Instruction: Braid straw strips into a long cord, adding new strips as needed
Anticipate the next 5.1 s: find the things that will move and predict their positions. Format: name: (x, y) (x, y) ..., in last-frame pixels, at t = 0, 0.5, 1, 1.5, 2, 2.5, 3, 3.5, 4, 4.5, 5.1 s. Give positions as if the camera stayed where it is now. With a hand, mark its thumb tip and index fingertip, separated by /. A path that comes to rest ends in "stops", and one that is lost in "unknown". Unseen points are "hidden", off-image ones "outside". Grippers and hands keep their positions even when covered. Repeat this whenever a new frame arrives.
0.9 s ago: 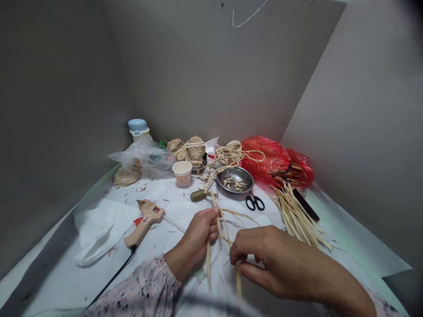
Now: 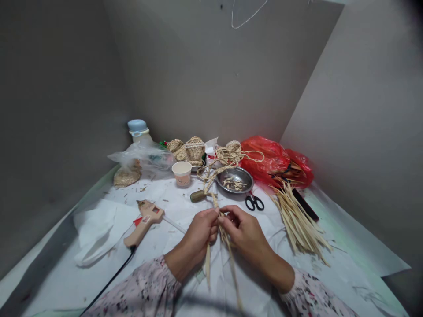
braided straw cord: (215, 203) (216, 202) (216, 203) (219, 203) (220, 204) (220, 204) (220, 203) (222, 203) (227, 202) (231, 200) (236, 197)
pale straw strip: (232, 262) (235, 264) (244, 260) (225, 261) (229, 261) (229, 262) (229, 262) (225, 263) (224, 274) (225, 277) hidden
left hand: (223, 208)/(219, 218) (225, 209)/(221, 217) (226, 212)/(221, 220) (228, 214)/(225, 222) (227, 217)/(225, 224) (225, 218)/(227, 226) (223, 219)/(223, 229) (221, 213)/(220, 219) (227, 221)/(230, 226) (232, 228)/(232, 231) (221, 209)/(222, 214)
right hand: (223, 218)/(219, 213) (223, 219)/(221, 212) (225, 216)/(223, 210) (229, 214)/(219, 213) (229, 215)/(224, 216) (228, 217)/(220, 218) (228, 219)/(223, 223) (229, 216)/(226, 219) (231, 212)/(228, 215) (232, 207)/(230, 211) (238, 202)/(242, 209)

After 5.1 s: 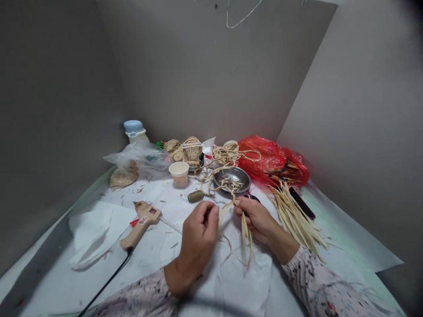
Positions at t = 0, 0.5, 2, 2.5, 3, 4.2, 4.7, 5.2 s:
braided straw cord: (233, 197) (221, 203) (216, 203) stops
pale straw strip: hidden hidden hidden hidden (283, 203) (280, 229) (258, 226) (218, 256)
left hand: (217, 209)/(218, 215) (230, 213)/(225, 222) (221, 210)/(220, 221) (222, 210)/(220, 221) (221, 210)/(219, 221) (220, 210)/(218, 220) (220, 208)/(211, 221) (222, 209)/(219, 220)
right hand: (235, 202)/(239, 209) (226, 215)/(226, 220) (231, 208)/(228, 212) (261, 201)/(263, 202) (278, 208)/(284, 207) (233, 221)/(233, 220) (223, 238)/(220, 239) (223, 217)/(220, 211)

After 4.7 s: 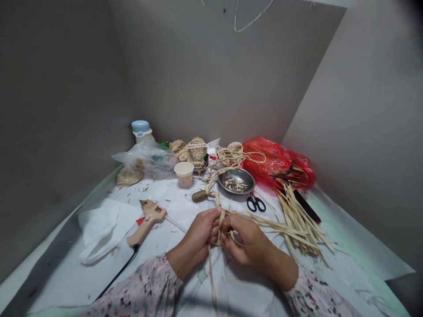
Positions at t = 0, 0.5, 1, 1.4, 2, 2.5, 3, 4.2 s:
braided straw cord: (219, 203) (222, 203) (223, 203) (224, 203) (226, 204) (226, 204) (231, 201) (226, 204)
pale straw strip: (264, 227) (224, 255) (217, 251) (228, 256) (213, 256) (215, 267) hidden hidden
left hand: (225, 208)/(217, 220) (228, 209)/(225, 220) (232, 212)/(228, 223) (230, 216)/(228, 226) (228, 218)/(227, 226) (228, 220)/(227, 230) (231, 219)/(232, 224) (233, 214)/(235, 227)
right hand: (229, 238)/(226, 238) (229, 217)/(225, 212) (230, 216)/(226, 216) (230, 217)/(228, 216) (231, 216)/(224, 214) (232, 219)/(229, 222) (236, 213)/(235, 217) (232, 216)/(233, 220)

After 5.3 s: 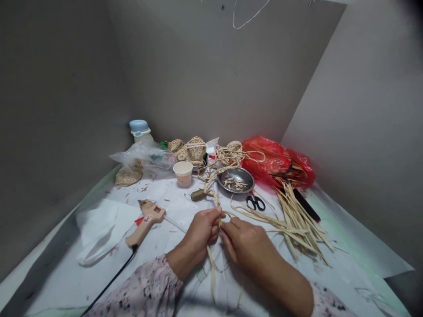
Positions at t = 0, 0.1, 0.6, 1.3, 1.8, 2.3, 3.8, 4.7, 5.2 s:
pale straw strip: hidden hidden hidden (277, 210) (249, 261) (233, 265) (241, 265) (228, 269) (227, 269)
left hand: (223, 206)/(223, 217) (222, 205)/(222, 216) (223, 206)/(223, 217) (225, 207)/(224, 218) (224, 206)/(217, 220) (224, 205)/(219, 219) (229, 208)/(225, 220) (231, 210)/(228, 223) (231, 213)/(226, 226)
right hand: (227, 233)/(223, 232) (238, 222)/(236, 223) (264, 212)/(263, 213) (273, 183)/(270, 184) (230, 242)/(220, 242) (228, 257)/(217, 260) (229, 216)/(226, 214) (232, 209)/(223, 209) (229, 216)/(225, 219)

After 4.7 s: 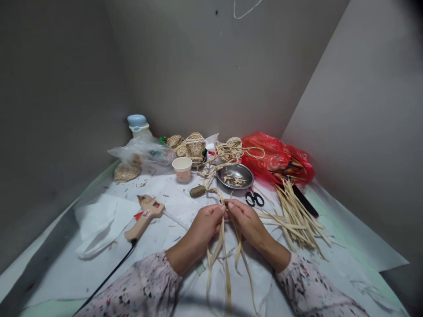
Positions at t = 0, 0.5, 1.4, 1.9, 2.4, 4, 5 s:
left hand: (230, 205)/(226, 218) (229, 208)/(224, 221) (227, 214)/(229, 224) (225, 212)/(223, 222) (224, 213)/(226, 224) (229, 203)/(232, 216) (225, 209)/(224, 220)
right hand: (230, 204)/(222, 205) (227, 212)/(223, 214) (226, 212)/(225, 216) (229, 212)/(228, 216) (230, 211)/(229, 214) (229, 208)/(229, 215) (230, 213)/(226, 219)

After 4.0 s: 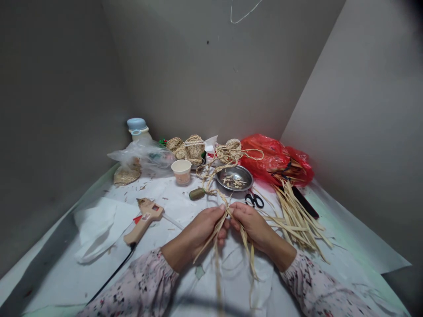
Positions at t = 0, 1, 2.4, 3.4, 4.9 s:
left hand: (228, 205)/(231, 219) (224, 211)/(223, 223) (230, 210)/(229, 225) (227, 216)/(227, 229) (233, 208)/(230, 227)

